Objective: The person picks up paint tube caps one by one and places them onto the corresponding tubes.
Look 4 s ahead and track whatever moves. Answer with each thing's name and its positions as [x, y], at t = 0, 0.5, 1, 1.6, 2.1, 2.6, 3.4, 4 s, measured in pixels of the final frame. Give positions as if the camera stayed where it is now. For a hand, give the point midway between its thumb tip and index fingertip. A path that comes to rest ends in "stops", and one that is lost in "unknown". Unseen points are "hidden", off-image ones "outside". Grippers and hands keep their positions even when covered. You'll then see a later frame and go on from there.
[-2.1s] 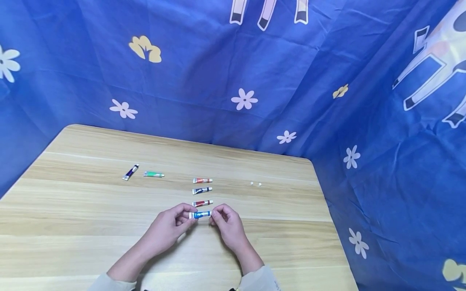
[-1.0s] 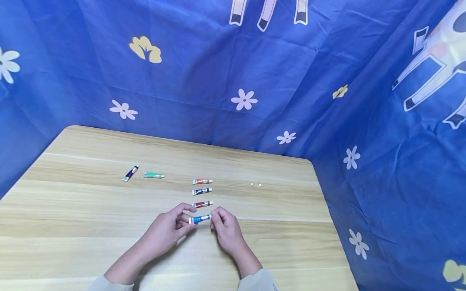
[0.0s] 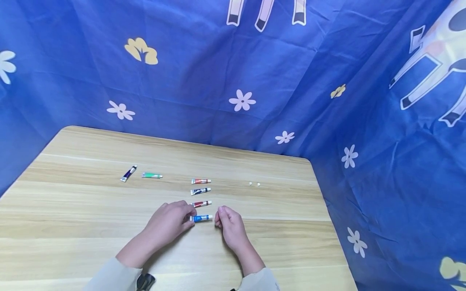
left hand: [181, 222] [182, 221] [182, 219] [166, 214] [145, 208] [132, 206] [116, 195] [110, 184]
right hand: [204, 216] [209, 214] [214, 208] [232, 200] [242, 198] [247, 192] [250, 186] [249, 182]

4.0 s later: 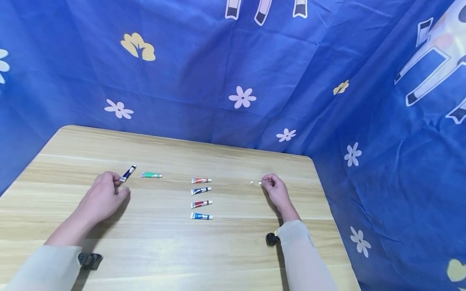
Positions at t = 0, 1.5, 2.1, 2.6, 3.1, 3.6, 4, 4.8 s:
purple paint tube: [127, 173] [131, 173] [129, 174] [126, 178] [131, 180] [131, 183] [139, 188] [159, 198]
small white tube cap: [260, 184] [259, 182] [262, 181] [266, 179] [269, 178] [272, 175] [275, 176] [258, 182]
left hand: [109, 184] [109, 177] [107, 178] [105, 180] [114, 182] [115, 185] [122, 190] [142, 201]
right hand: [250, 181] [247, 183] [249, 181] [253, 179] [257, 178] [260, 175] [264, 175] [245, 181]

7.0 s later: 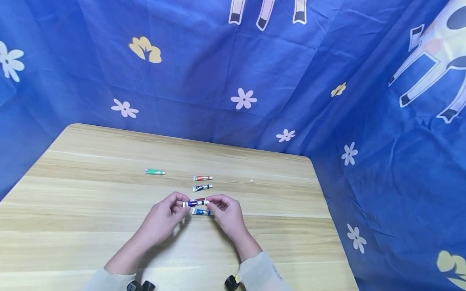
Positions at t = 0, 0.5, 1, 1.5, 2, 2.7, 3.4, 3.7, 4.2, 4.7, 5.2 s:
purple paint tube: [193, 203] [193, 204] [196, 206] [195, 206] [195, 205] [197, 207] [199, 209] [199, 208] [200, 214] [201, 225] [201, 224]
small white tube cap: [207, 202] [207, 202] [209, 205] [209, 204] [209, 204] [210, 206] [212, 209] [212, 208] [213, 213] [212, 226] [212, 224]
left hand: [177, 207] [177, 207] [179, 209] [179, 209] [179, 208] [180, 210] [183, 212] [183, 210] [185, 218] [185, 229] [185, 229]
right hand: [193, 204] [194, 204] [196, 207] [195, 206] [195, 205] [197, 207] [199, 210] [199, 210] [205, 208] [212, 204] [216, 202]

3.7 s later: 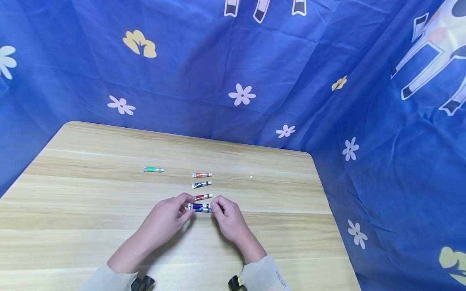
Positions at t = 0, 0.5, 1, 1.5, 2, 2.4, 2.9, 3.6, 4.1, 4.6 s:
purple paint tube: [198, 206] [199, 212] [200, 223] stops
small white tube cap: [211, 205] [211, 210] [211, 224] stops
left hand: [181, 208] [183, 215] [184, 227] [183, 227] [181, 224] [168, 213] [151, 202] [136, 182] [132, 170] [134, 166]
right hand: [198, 208] [204, 205] [210, 202] [215, 200] [218, 195] [227, 190] [241, 183] [245, 176] [243, 174] [239, 176]

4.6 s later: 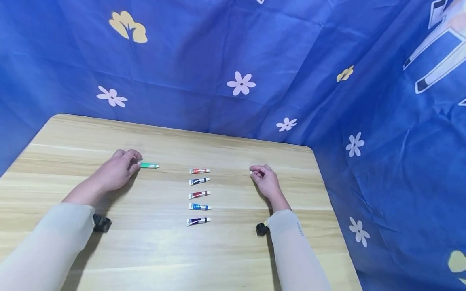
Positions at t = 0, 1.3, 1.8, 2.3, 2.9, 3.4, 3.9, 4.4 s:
green paint tube: [149, 166] [143, 164] [140, 173] [150, 188] [157, 196] [166, 202] [179, 212] [183, 213]
small white tube cap: [250, 172] [258, 169] [263, 170] [261, 177] [256, 183] [239, 190] [210, 202] [199, 210]
left hand: [127, 161] [123, 165] [122, 174] [132, 189] [140, 199] [148, 204] [162, 214] [165, 216]
right hand: [238, 172] [245, 168] [249, 171] [246, 175] [242, 181] [226, 188] [198, 202] [186, 209]

